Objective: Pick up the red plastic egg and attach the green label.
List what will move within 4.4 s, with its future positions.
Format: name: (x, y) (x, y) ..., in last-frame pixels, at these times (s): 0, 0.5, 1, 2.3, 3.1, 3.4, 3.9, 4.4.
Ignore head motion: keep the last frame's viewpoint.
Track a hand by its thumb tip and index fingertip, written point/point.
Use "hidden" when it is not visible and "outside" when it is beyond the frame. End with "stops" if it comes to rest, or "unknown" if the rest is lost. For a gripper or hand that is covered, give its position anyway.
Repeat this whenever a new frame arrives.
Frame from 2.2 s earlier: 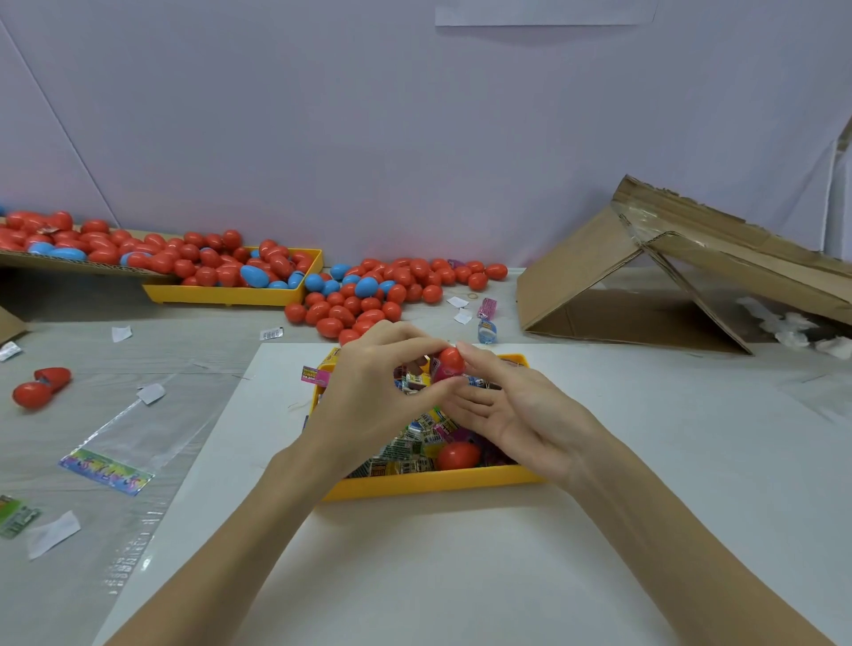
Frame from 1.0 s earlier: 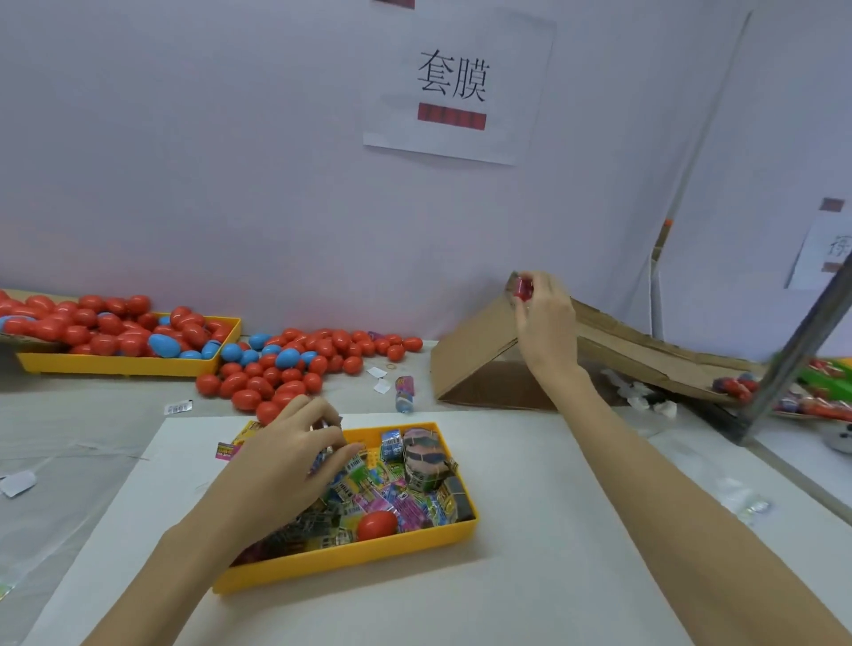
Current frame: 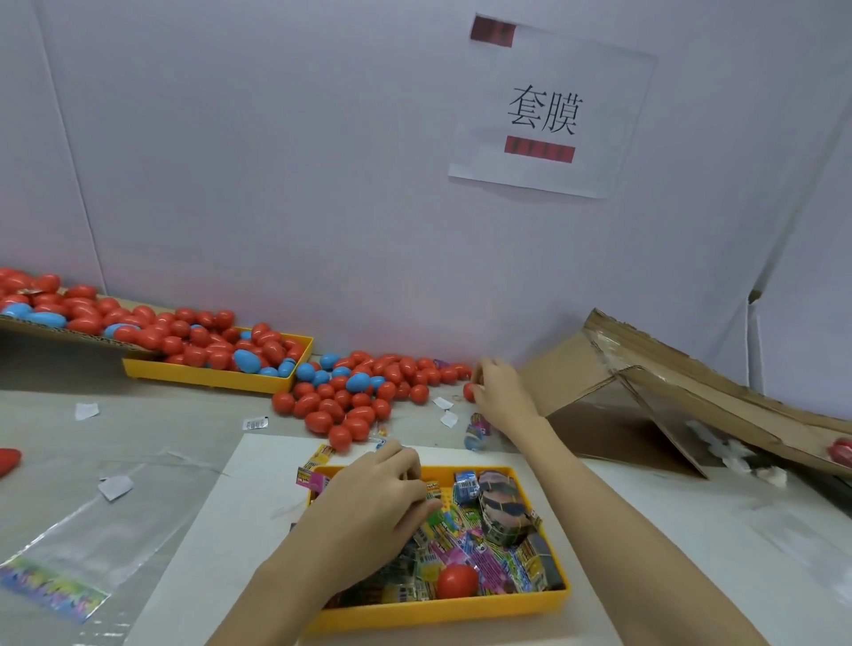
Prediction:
red plastic egg: (471, 392) (470, 381) (462, 466) (442, 472) (412, 458) (411, 473) (415, 473) (449, 467)
green label sleeve: hidden hidden hidden hidden (452, 475) (465, 464) (466, 462) (489, 455)
left hand: (446, 498)/(426, 505) (438, 480)/(419, 490) (474, 493)/(459, 437) (454, 471)/(458, 455) (404, 446)/(433, 449) (456, 454)/(454, 473) (452, 461)/(453, 467) (452, 474)/(453, 445)
right hand: (478, 382)/(477, 377) (467, 386)/(463, 368) (467, 468)/(455, 445) (421, 516)/(444, 441) (459, 467)/(458, 473) (469, 460)/(468, 464) (472, 457)/(463, 457) (492, 449)/(489, 448)

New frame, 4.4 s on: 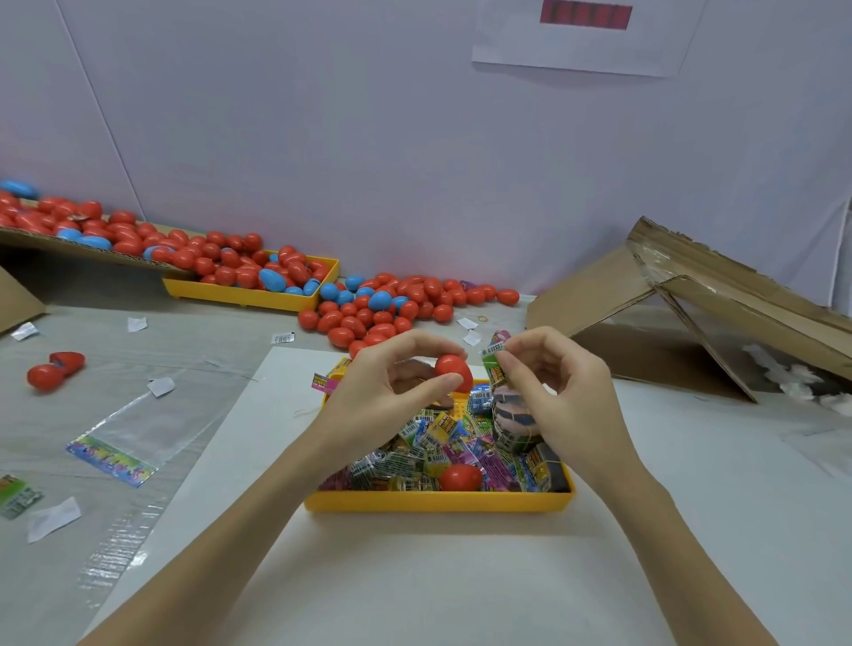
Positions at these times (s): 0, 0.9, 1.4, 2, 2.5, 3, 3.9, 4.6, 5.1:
red plastic egg: (453, 373) (454, 382) (454, 379) (446, 371) (445, 369) (445, 367) (455, 367) (468, 381) (470, 387)
green label sleeve: (495, 362) (482, 374) (489, 380) (474, 374) (470, 373) (470, 372) (477, 368) (476, 390) (473, 391)
left hand: (455, 379)/(459, 352) (462, 379)/(472, 355) (460, 375)/(473, 354) (457, 368)/(464, 352) (462, 372)/(463, 352) (460, 374)/(461, 350) (460, 385)/(465, 338) (468, 395)/(479, 339) (456, 395)/(474, 345)
right hand: (499, 356)/(497, 356) (490, 366)/(483, 366) (498, 358)/(484, 366) (485, 363)/(491, 361) (483, 365)/(482, 369) (475, 374)/(468, 379) (469, 368)/(442, 384) (470, 365)/(449, 378) (471, 368)/(442, 386)

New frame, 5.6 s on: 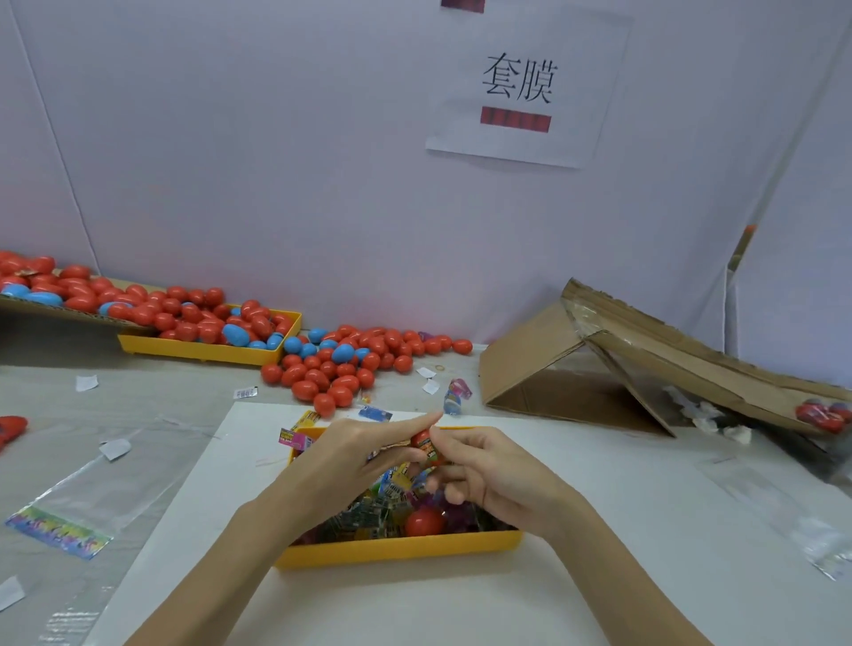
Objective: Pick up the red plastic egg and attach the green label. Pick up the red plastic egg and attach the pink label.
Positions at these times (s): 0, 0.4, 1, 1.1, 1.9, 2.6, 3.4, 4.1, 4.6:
red plastic egg: hidden hidden hidden hidden (416, 436) (422, 432) (393, 420) (390, 429) (387, 441)
left hand: (423, 448)/(442, 394) (417, 458)/(427, 388) (398, 437)/(383, 437) (401, 439)/(387, 437) (436, 460)/(436, 408) (434, 467)/(434, 412) (403, 425)/(416, 388) (396, 424)/(419, 432) (434, 437)/(431, 430)
right hand: (426, 425)/(405, 447) (586, 307)/(587, 279) (437, 380)/(429, 345) (421, 377)/(411, 338) (420, 416)/(415, 414) (425, 421)/(413, 427) (409, 501)/(418, 482) (449, 411)/(432, 420) (433, 423)/(427, 406)

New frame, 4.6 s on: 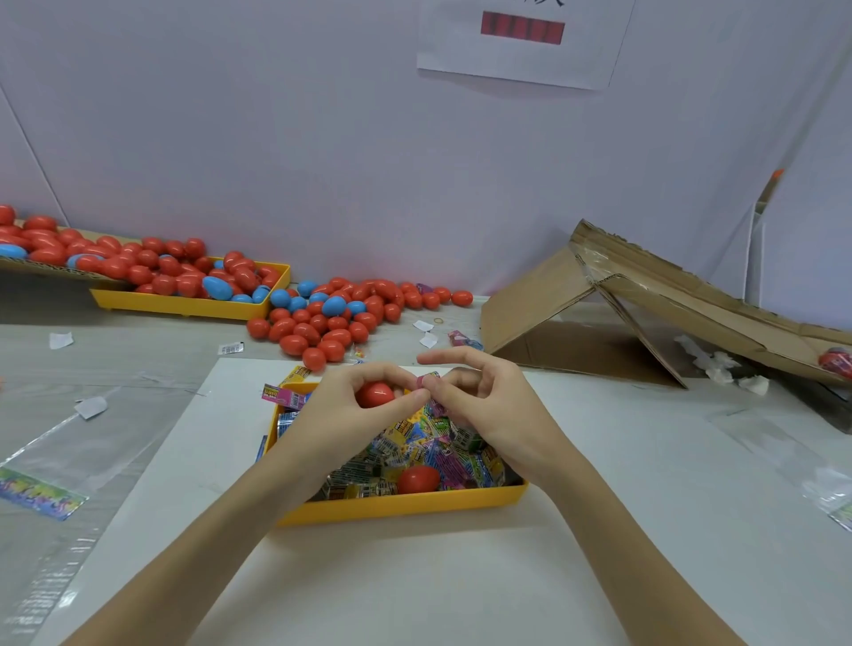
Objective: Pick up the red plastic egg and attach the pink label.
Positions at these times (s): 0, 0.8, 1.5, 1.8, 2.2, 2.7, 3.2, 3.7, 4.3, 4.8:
red plastic egg: (375, 396) (372, 393) (399, 385) (431, 399) (435, 396) (431, 393) (428, 385) (427, 386) (428, 390) (425, 384)
pink label sleeve: (429, 382) (427, 374) (443, 389) (448, 364) (442, 365) (440, 363) (437, 358) (444, 354) (438, 367) (435, 358)
left hand: (426, 391)/(424, 384) (417, 376)/(417, 383) (407, 387)/(410, 363) (440, 403)/(434, 377) (442, 406)/(431, 360) (435, 399)/(430, 362) (431, 389)/(429, 358) (434, 391)/(432, 355) (435, 390)/(433, 354) (429, 382)/(432, 361)
right hand: (426, 376)/(420, 358) (419, 388)/(416, 365) (445, 375)/(438, 372) (451, 354)/(448, 356) (444, 355)/(455, 356) (445, 352)/(450, 359) (442, 353)/(440, 366) (454, 344)/(444, 372) (442, 353)/(442, 386) (443, 353)/(443, 382)

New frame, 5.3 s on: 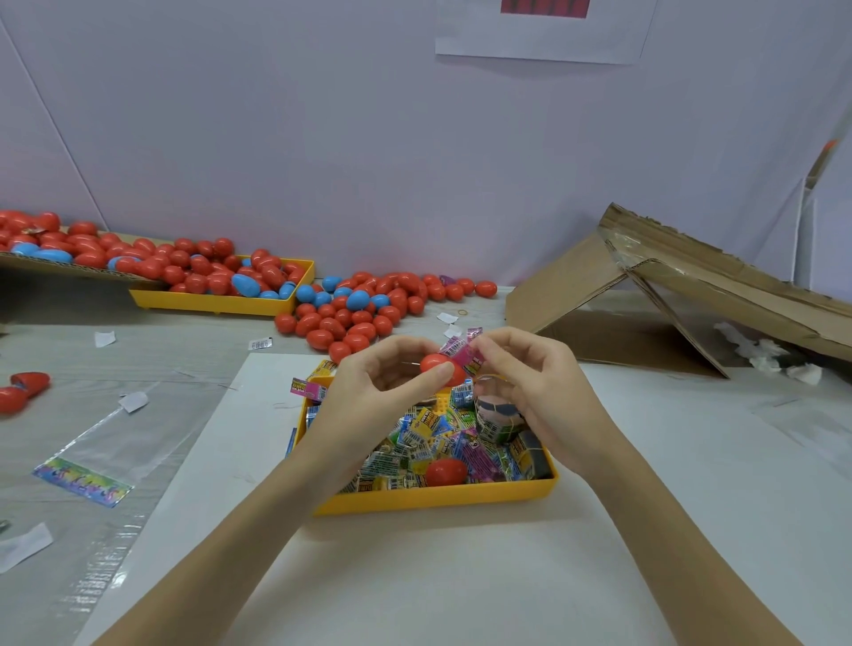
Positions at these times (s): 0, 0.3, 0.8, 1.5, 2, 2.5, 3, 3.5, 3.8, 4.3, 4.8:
red plastic egg: (442, 369) (443, 371) (447, 374) (435, 361) (437, 362) (437, 369) (439, 360) (447, 367) (442, 366) (443, 367) (460, 348)
pink label sleeve: (463, 354) (460, 354) (462, 353) (457, 349) (456, 345) (458, 359) (458, 359) (453, 368) (442, 363) (438, 363) (458, 346)
left hand: (449, 364)/(448, 347) (449, 363)/(451, 347) (451, 373)/(450, 352) (427, 346)/(441, 340) (449, 371)/(440, 342) (456, 389)/(440, 346) (440, 380)/(437, 326) (445, 384)/(444, 332) (442, 371)/(438, 353) (429, 354)/(433, 358) (422, 349)/(425, 353)
right hand: (477, 342)/(462, 352) (477, 343)/(462, 350) (480, 343)/(462, 363) (482, 350)/(462, 352) (461, 360)/(467, 340) (455, 375)/(441, 361) (450, 363)/(426, 370) (453, 356)/(427, 371) (455, 348)/(430, 363) (437, 379)/(438, 356) (455, 360)/(460, 335)

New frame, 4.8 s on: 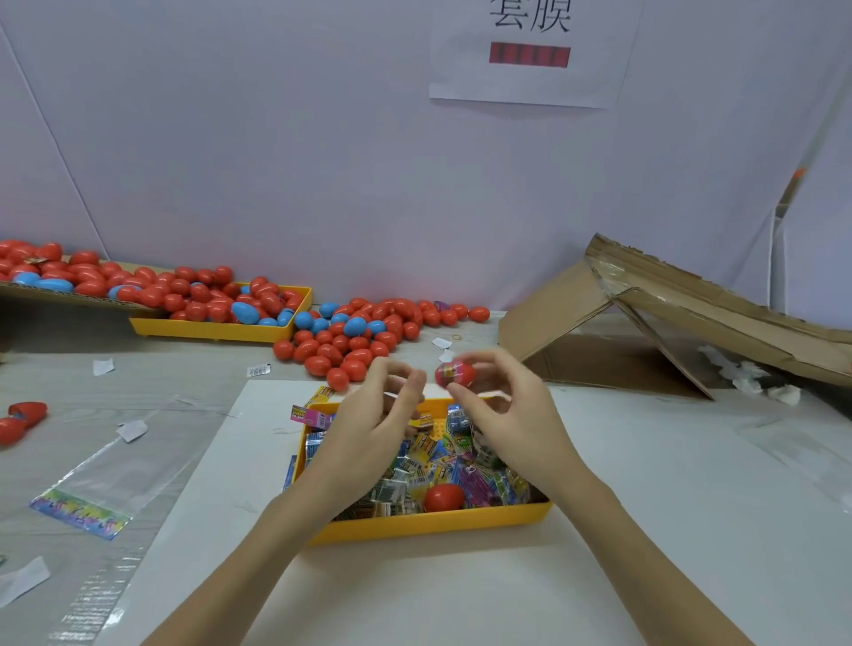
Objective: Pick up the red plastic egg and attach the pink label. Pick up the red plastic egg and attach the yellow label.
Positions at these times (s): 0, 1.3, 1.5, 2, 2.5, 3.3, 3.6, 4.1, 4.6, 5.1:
red plastic egg: hidden hidden hidden (456, 416) (386, 381) (386, 409) (387, 410) (399, 426) (416, 423) (444, 422)
yellow label sleeve: hidden hidden hidden hidden hidden (428, 411) (431, 402) (440, 432) (450, 425) (462, 401)
left hand: (420, 377)/(422, 380) (420, 417)/(407, 427) (413, 410)/(402, 417) (468, 440)/(459, 386) (397, 395)/(404, 357) (434, 419)/(420, 412) (431, 409)/(427, 419) (441, 440)/(435, 448) (441, 437)/(451, 426) (439, 428)/(440, 405)
right hand: (451, 386)/(456, 362) (418, 337)/(405, 326) (429, 335)/(419, 336) (456, 379)/(434, 371) (447, 426)/(433, 420) (444, 405)/(443, 410) (454, 400)/(430, 379) (441, 422)/(438, 424) (452, 426)/(465, 432) (469, 393)/(460, 399)

